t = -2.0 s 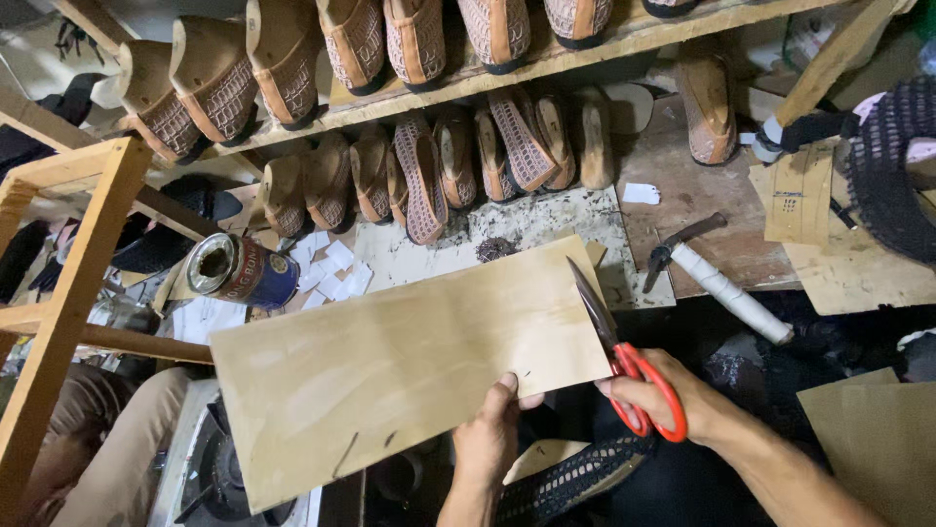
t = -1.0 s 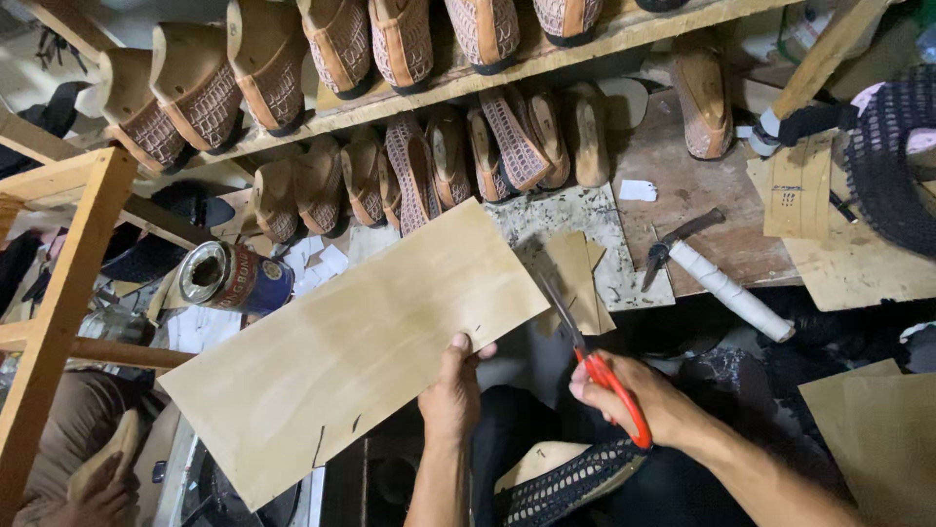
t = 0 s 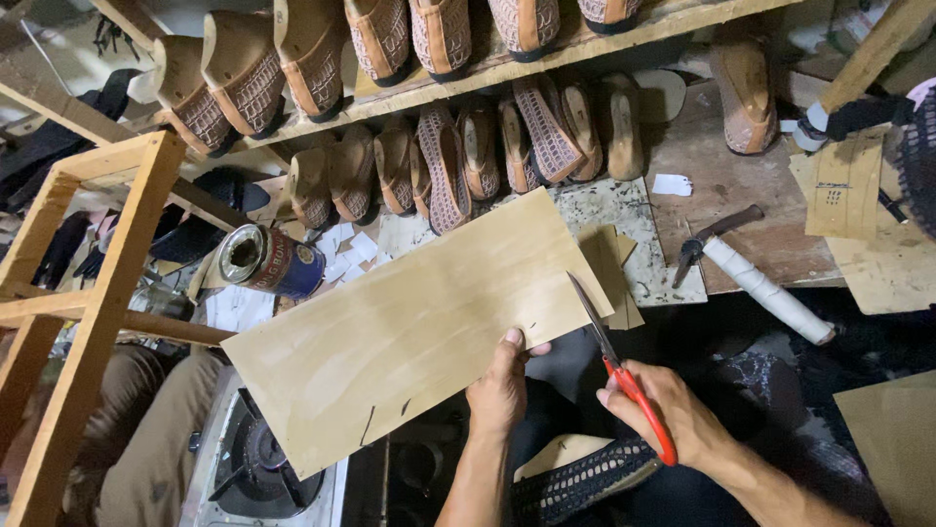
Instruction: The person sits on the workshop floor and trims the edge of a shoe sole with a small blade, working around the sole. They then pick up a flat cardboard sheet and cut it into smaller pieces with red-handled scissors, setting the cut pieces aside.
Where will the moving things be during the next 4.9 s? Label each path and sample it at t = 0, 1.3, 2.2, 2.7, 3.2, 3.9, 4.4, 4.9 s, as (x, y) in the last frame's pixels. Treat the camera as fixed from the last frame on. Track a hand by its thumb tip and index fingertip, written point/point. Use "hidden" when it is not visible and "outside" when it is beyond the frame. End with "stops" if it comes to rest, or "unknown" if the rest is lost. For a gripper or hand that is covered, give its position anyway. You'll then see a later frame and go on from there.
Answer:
tan cardboard sheet: (417, 331) (473, 334) (429, 309) (440, 307) (441, 310) (473, 317) (483, 321) (482, 321)
red-handled scissors: (616, 366) (634, 340) (617, 359) (616, 355) (619, 358) (622, 344) (633, 331) (623, 305)
left hand: (514, 333)/(523, 328) (549, 365)/(551, 346) (523, 314)/(536, 310) (536, 313)/(546, 308) (535, 317)/(547, 315) (553, 335)/(560, 332) (566, 352)/(562, 333) (569, 342)/(565, 323)
right hand: (605, 398)/(621, 403) (621, 371)/(632, 386) (605, 385)/(609, 374) (599, 385)/(603, 372) (604, 385)/(620, 393) (600, 369)/(626, 383) (620, 363)/(632, 381) (612, 330)/(609, 336)

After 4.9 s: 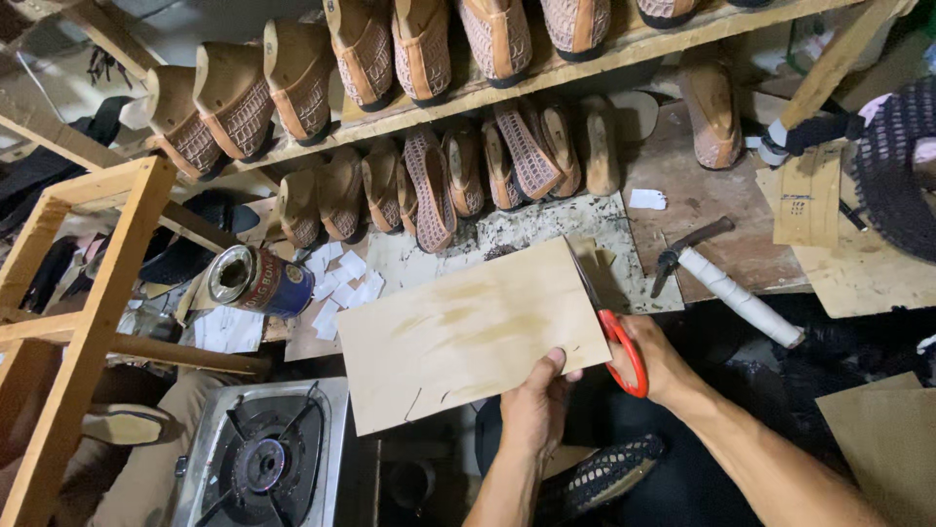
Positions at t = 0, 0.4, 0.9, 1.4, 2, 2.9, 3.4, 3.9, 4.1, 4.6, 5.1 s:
tan cardboard sheet: (468, 334) (492, 342) (430, 327) (440, 330) (456, 344) (442, 343) (473, 354) (461, 331) (417, 330) (436, 324) (444, 326)
red-handled scissors: (604, 315) (646, 302) (617, 381) (621, 377) (622, 360) (617, 390) (628, 351) (602, 312) (597, 329) (606, 375) (608, 377)
left hand: (553, 352)/(549, 334) (528, 384)/(537, 367) (478, 357)/(491, 353) (491, 360)/(502, 366) (508, 370)/(526, 368) (497, 371)/(501, 363) (519, 388)/(532, 382) (503, 360)/(507, 348) (469, 349)/(468, 335) (494, 345)/(509, 344) (500, 348)/(512, 351)
right hand: (594, 339)/(592, 345) (621, 339)/(624, 338) (603, 409)/(613, 397) (606, 404)/(624, 411) (600, 386)/(608, 388) (613, 420)/(613, 425) (617, 380)/(629, 393) (583, 334)/(578, 333) (583, 358)/(591, 365) (590, 404)/(596, 388) (596, 404)/(618, 413)

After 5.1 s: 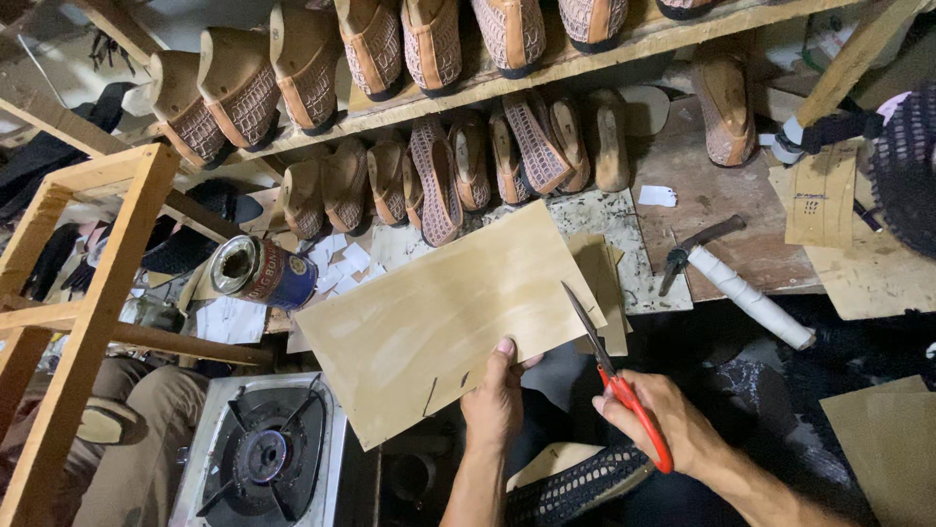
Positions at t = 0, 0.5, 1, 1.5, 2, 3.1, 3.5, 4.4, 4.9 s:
tan cardboard sheet: (448, 322) (466, 335) (462, 340) (477, 337) (483, 339) (439, 318) (451, 321) (455, 325) (469, 345)
red-handled scissors: (613, 376) (615, 358) (619, 365) (620, 341) (613, 331) (612, 380) (606, 382) (607, 389) (605, 375)
left hand: (504, 345)/(516, 348) (520, 359)/(541, 358) (525, 364)/(532, 363) (528, 364)/(542, 356) (535, 369)/(549, 364) (502, 334)/(515, 329) (515, 338)/(532, 333) (520, 343)/(533, 334) (534, 364)/(547, 361)
right hand: (600, 403)/(622, 413) (596, 382)/(604, 389) (612, 399)/(636, 424) (606, 372)/(622, 386) (592, 355)/(604, 370) (597, 404)/(605, 397) (593, 409)/(600, 396) (593, 413)/(619, 424) (586, 399)/(606, 408)

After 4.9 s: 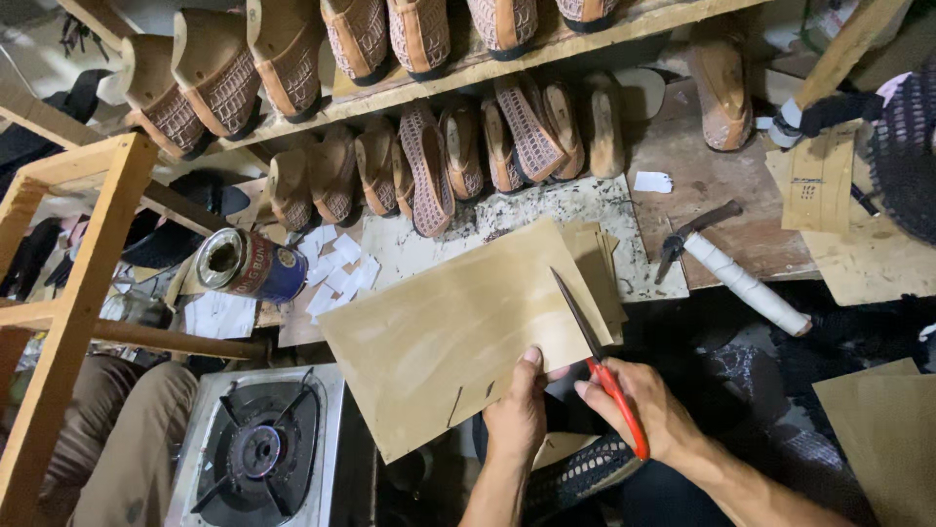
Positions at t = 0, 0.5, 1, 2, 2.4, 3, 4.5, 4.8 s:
tan cardboard sheet: (462, 335) (481, 333) (492, 338) (618, 290) (623, 292) (632, 296) (457, 302) (465, 312)
red-handled scissors: (600, 363) (617, 344) (612, 325) (771, 280) (797, 285) (774, 343) (638, 372) (620, 377)
left hand: (528, 354)/(540, 349) (540, 361)/(554, 354) (559, 362)/(563, 342) (538, 359)/(522, 331) (535, 367)/(531, 348) (526, 478)/(533, 481) (490, 345)/(498, 327) (501, 352)/(516, 347)
right hand: (580, 387)/(600, 396) (606, 381)/(631, 405) (592, 346)/(600, 360) (703, 325)/(693, 283) (719, 328)/(711, 277) (703, 353)/(708, 331) (622, 400)/(631, 394) (601, 405)/(617, 389)

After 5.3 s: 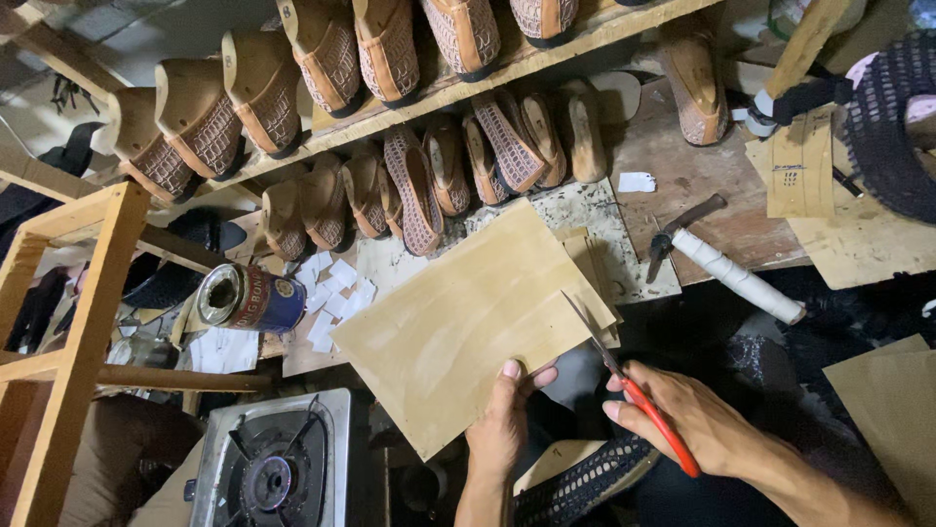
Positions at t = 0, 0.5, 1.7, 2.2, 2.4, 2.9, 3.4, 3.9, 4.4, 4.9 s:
tan cardboard sheet: (471, 325) (471, 328) (485, 346) (517, 349) (504, 334) (447, 313) (474, 316) (475, 319) (499, 330) (489, 330)
red-handled scissors: (624, 379) (624, 379) (621, 372) (630, 325) (608, 307) (617, 368) (610, 371) (610, 375) (610, 357) (619, 365)
left hand: (509, 364)/(522, 351) (509, 367)/(522, 352) (521, 382)/(542, 383) (552, 389)/(564, 367) (541, 370)/(549, 346) (493, 342)/(506, 327) (519, 346)/(539, 351) (523, 349)/(547, 344) (540, 363)/(554, 347) (528, 356)/(545, 353)
right hand: (607, 410)/(617, 384) (610, 408)/(624, 397) (615, 404)/(641, 428) (611, 352)/(617, 368) (594, 335)/(595, 338) (606, 397)/(615, 388) (595, 400)/(605, 384) (595, 399)/(624, 406) (596, 383)/(610, 387) (618, 407)/(633, 424)

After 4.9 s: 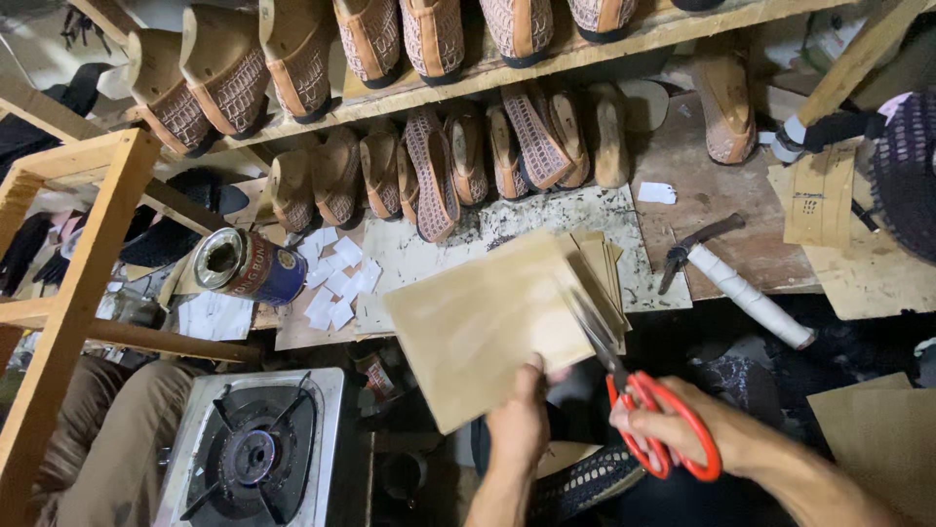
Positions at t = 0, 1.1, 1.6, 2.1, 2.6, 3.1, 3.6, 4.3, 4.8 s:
tan cardboard sheet: (491, 328) (505, 317) (478, 317) (491, 307) (496, 313) (514, 336) (516, 336) (526, 343) (537, 342)
red-handled scissors: (622, 376) (621, 304) (634, 349) (612, 382) (618, 393) (617, 379) (623, 381) (628, 360) (620, 333)
left hand: (530, 359)/(545, 357) (545, 355)/(542, 330) (497, 358)/(507, 354) (511, 358)/(525, 348) (515, 363)/(519, 343) (530, 383)/(541, 366) (528, 381)/(536, 375) (536, 393)/(537, 370) (555, 386)/(558, 362)
right hand: (618, 419)/(630, 437) (608, 330)/(617, 347) (618, 381)/(626, 393) (598, 413)/(607, 393) (604, 420)/(638, 434) (597, 402)/(610, 405) (616, 418)/(631, 435) (630, 400)/(625, 412) (598, 359)/(597, 377)

